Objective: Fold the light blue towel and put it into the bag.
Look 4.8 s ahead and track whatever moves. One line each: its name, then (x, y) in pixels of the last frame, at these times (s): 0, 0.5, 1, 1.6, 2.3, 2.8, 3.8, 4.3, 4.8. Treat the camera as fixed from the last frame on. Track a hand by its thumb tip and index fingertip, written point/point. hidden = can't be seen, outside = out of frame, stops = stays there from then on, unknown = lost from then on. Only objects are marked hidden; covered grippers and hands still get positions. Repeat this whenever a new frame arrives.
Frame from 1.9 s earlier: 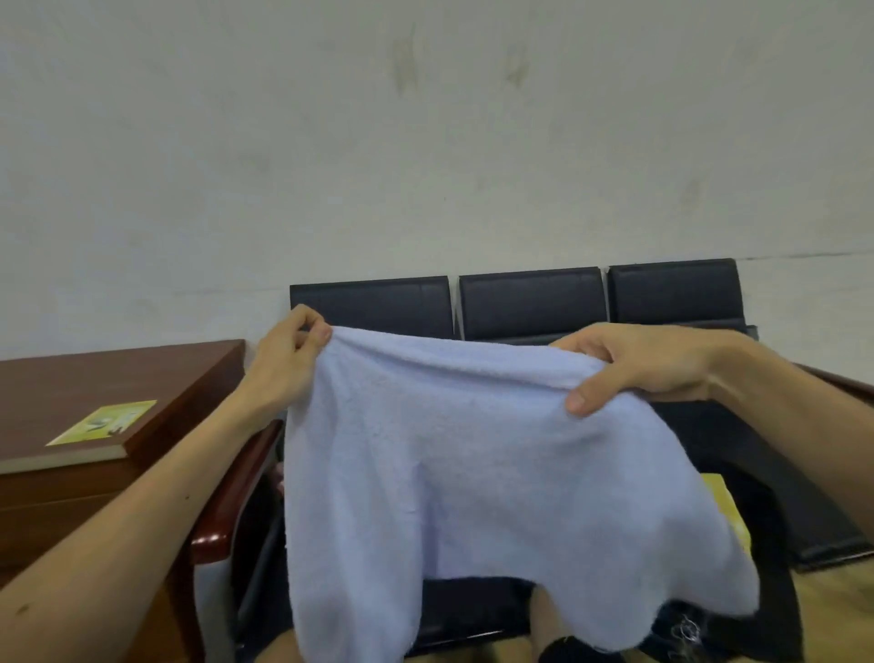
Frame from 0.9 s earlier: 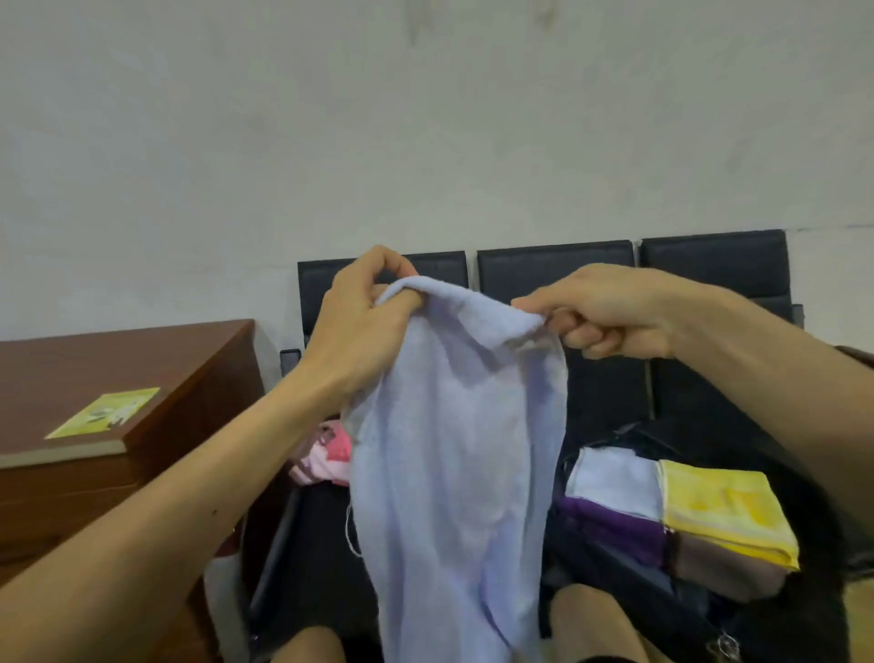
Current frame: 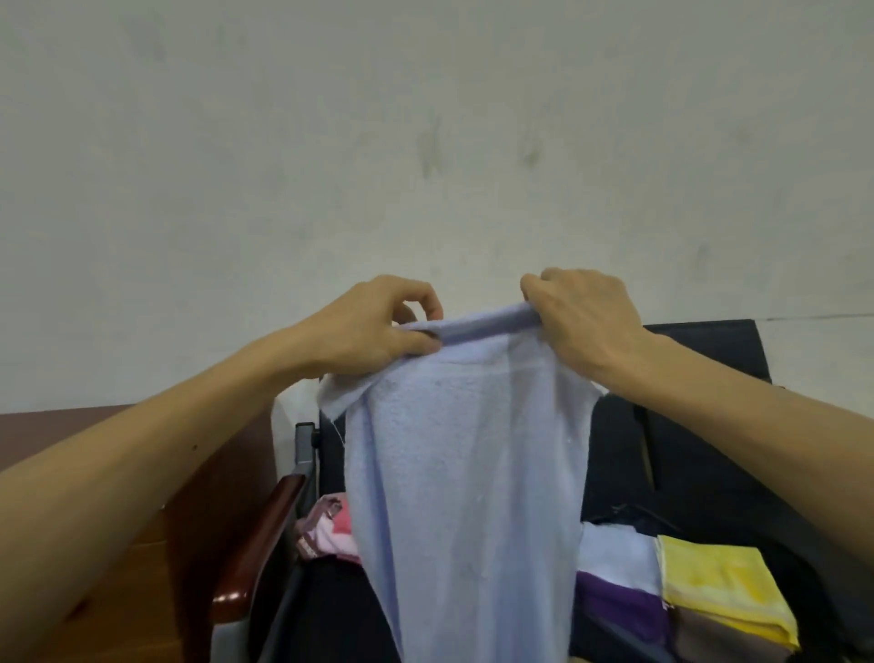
light blue towel: (468, 492) (484, 545) (462, 604) (474, 654) outside (453, 638) (453, 600) (482, 596) (449, 609)
left hand: (443, 339)/(439, 329) (421, 396)/(420, 391) (363, 460)/(367, 470) (352, 505)/(367, 507) (458, 522)/(468, 545) (469, 533)/(453, 496) (397, 423)/(423, 439) (397, 422)/(419, 436) (402, 428)/(421, 445)
right hand: (560, 299)/(546, 302) (515, 419)/(509, 396) (569, 430)/(577, 443) (555, 517)/(554, 546) (482, 520)/(474, 524) (465, 491)/(453, 492) (516, 448)/(530, 462) (516, 437)/(508, 468) (448, 627)/(445, 614)

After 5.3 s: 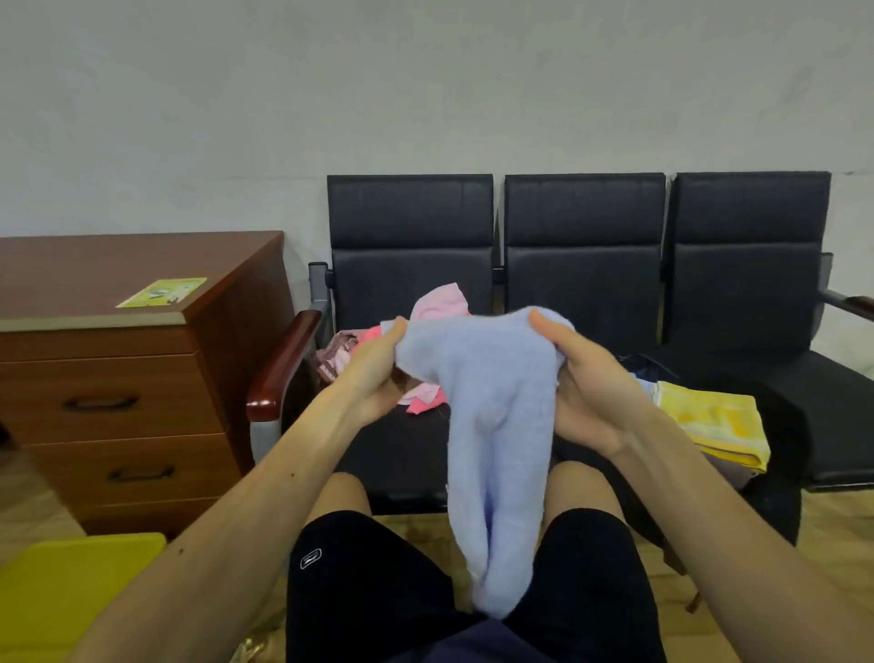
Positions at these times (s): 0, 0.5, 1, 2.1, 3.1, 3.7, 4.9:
light blue towel: (498, 431) (511, 422) (478, 455) (468, 399) (468, 410) (434, 460) (484, 468)
left hand: (404, 324)/(424, 334) (506, 419)/(514, 418) (444, 327)/(465, 333) (430, 296)/(427, 262) (430, 299)/(419, 295) (437, 275)/(436, 283) (449, 410)/(422, 366)
right hand: (532, 314)/(495, 324) (569, 264)/(538, 273) (505, 372)/(475, 387) (534, 280)/(547, 233) (548, 306)/(553, 317) (471, 442)/(454, 437) (535, 377)/(507, 383)

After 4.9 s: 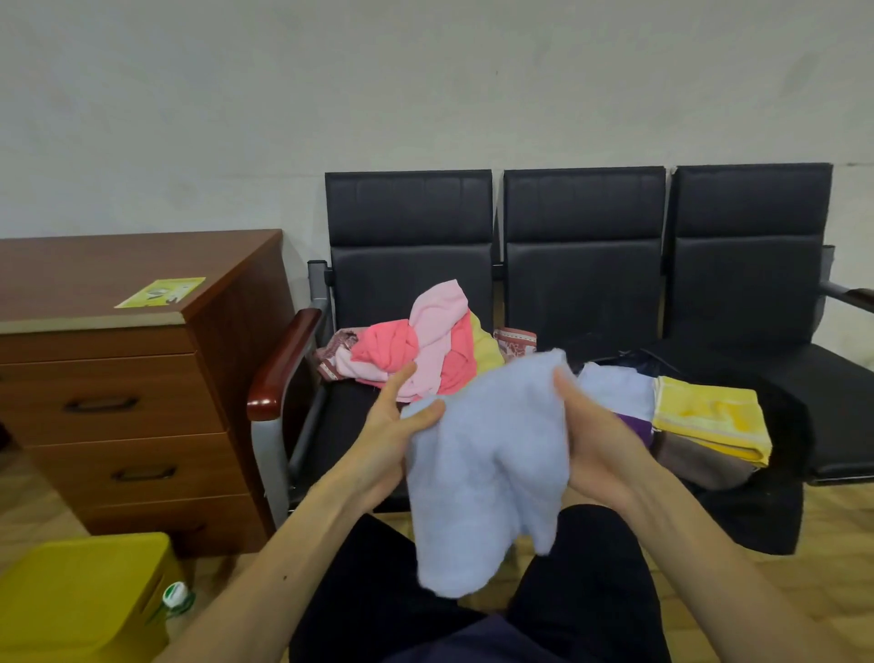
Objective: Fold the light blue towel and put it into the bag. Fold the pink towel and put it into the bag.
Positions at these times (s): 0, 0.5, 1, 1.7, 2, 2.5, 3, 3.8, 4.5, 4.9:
light blue towel: (485, 465) (450, 403) (469, 412) (468, 410) (472, 414) (482, 401) (579, 430) (615, 410) (611, 397) (634, 400)
left hand: (449, 407)/(422, 363) (420, 325)/(427, 314) (433, 369)/(444, 324) (435, 366)/(430, 364) (442, 357)/(438, 353) (476, 297)/(481, 296) (552, 384)/(569, 402) (600, 372)/(598, 363) (555, 352)/(554, 351) (423, 382)/(424, 381)
right hand: (535, 373)/(507, 380) (504, 375)/(505, 335) (526, 337)/(514, 350) (516, 367)/(527, 371) (520, 367)/(530, 374) (524, 387)/(516, 361) (609, 368)/(597, 362) (647, 385)/(660, 374) (603, 364)/(610, 355) (457, 372)/(449, 370)

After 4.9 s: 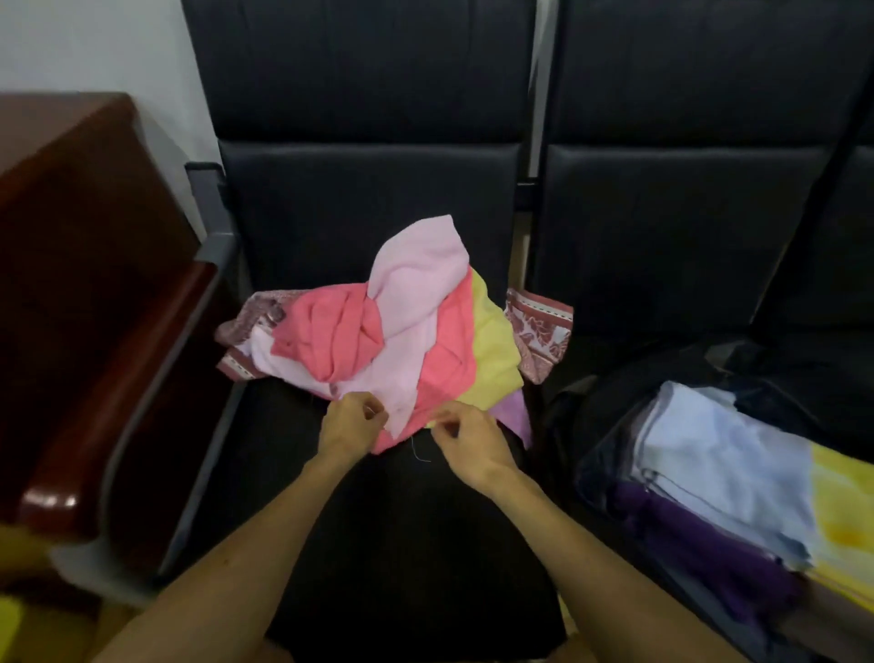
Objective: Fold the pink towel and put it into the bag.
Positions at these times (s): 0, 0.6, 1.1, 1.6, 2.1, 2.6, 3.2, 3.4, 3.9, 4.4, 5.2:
light pink towel: (410, 312) (399, 308) (383, 310) (453, 439) hidden hidden hidden outside outside hidden hidden
left hand: (384, 417)/(385, 416) (364, 405)/(367, 406) (350, 253)/(356, 256) unknown
right hand: (439, 427)/(426, 418) (398, 412)/(392, 400) (368, 337)/(384, 305) outside unknown

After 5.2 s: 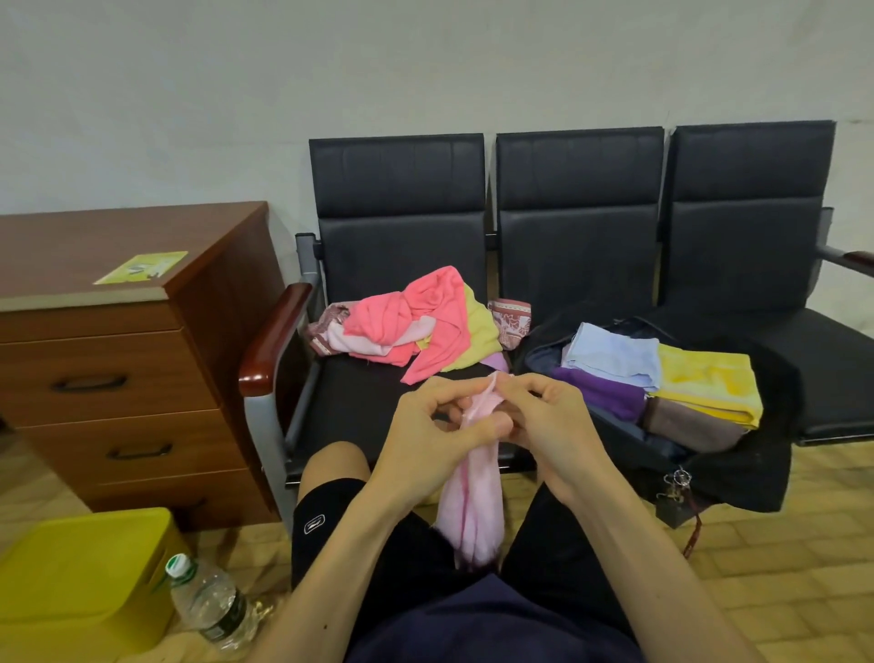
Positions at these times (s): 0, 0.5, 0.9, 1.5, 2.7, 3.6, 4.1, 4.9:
light pink towel: (474, 485) (465, 458) (453, 402) (487, 376) (489, 406) (474, 408) (436, 403) (455, 347)
left hand: (501, 420)/(498, 376) (450, 366)/(463, 372) (443, 263)/(463, 284) (402, 231)/(425, 252) (415, 334)/(427, 352) (434, 266)/(453, 278) (445, 264)/(449, 276) (399, 224)/(398, 247)
right hand: (496, 377)/(482, 388) (498, 384)/(490, 391) (471, 361)/(475, 344) (548, 252)/(538, 292) (530, 265)/(486, 267) (590, 304)/(510, 328) (495, 349)/(464, 357) (521, 249)/(518, 244)

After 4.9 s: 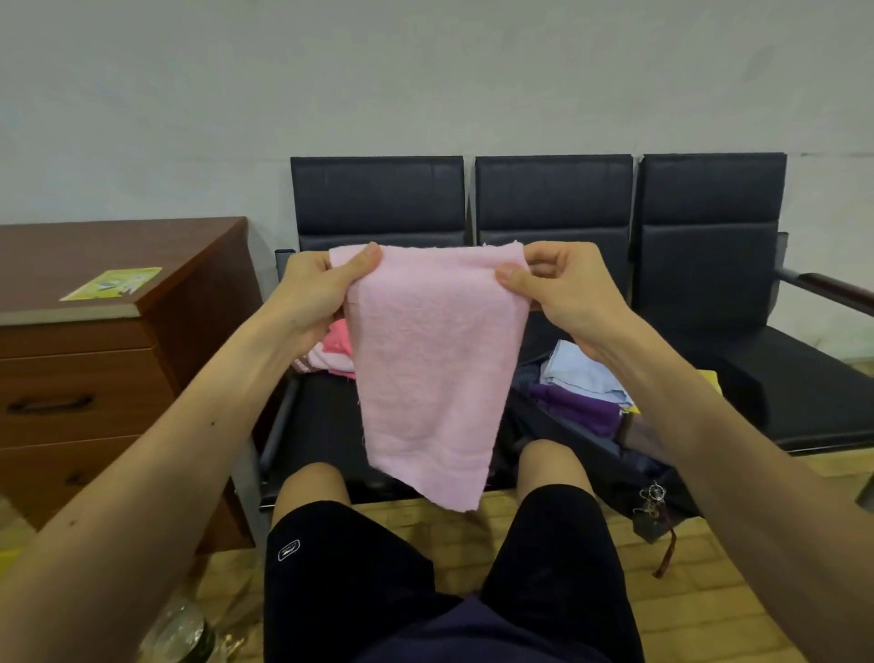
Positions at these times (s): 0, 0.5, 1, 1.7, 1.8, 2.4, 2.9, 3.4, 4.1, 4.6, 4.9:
light pink towel: (434, 366) (440, 371) (447, 373) (433, 423) (459, 420) (491, 409) (462, 394) (460, 377) (478, 408) (589, 402) (600, 367)
left hand: (379, 246)/(379, 269) (386, 253)/(388, 265) (431, 266)/(432, 243) (414, 312)/(415, 313) (420, 335)/(431, 339) (452, 371)/(452, 345) (420, 333)/(416, 305) (424, 331)/(424, 316) (458, 324)/(449, 317) (559, 392)/(563, 402) (577, 349)/(575, 345)
right hand: (498, 272)/(495, 267) (516, 267)/(512, 258) (528, 273)/(531, 262) (488, 363)/(472, 338) (499, 345)/(480, 328) (521, 330)/(540, 300) (498, 368)/(495, 333) (506, 341)/(517, 351) (505, 398)/(502, 380) (614, 375)/(606, 377) (625, 358)/(622, 356)

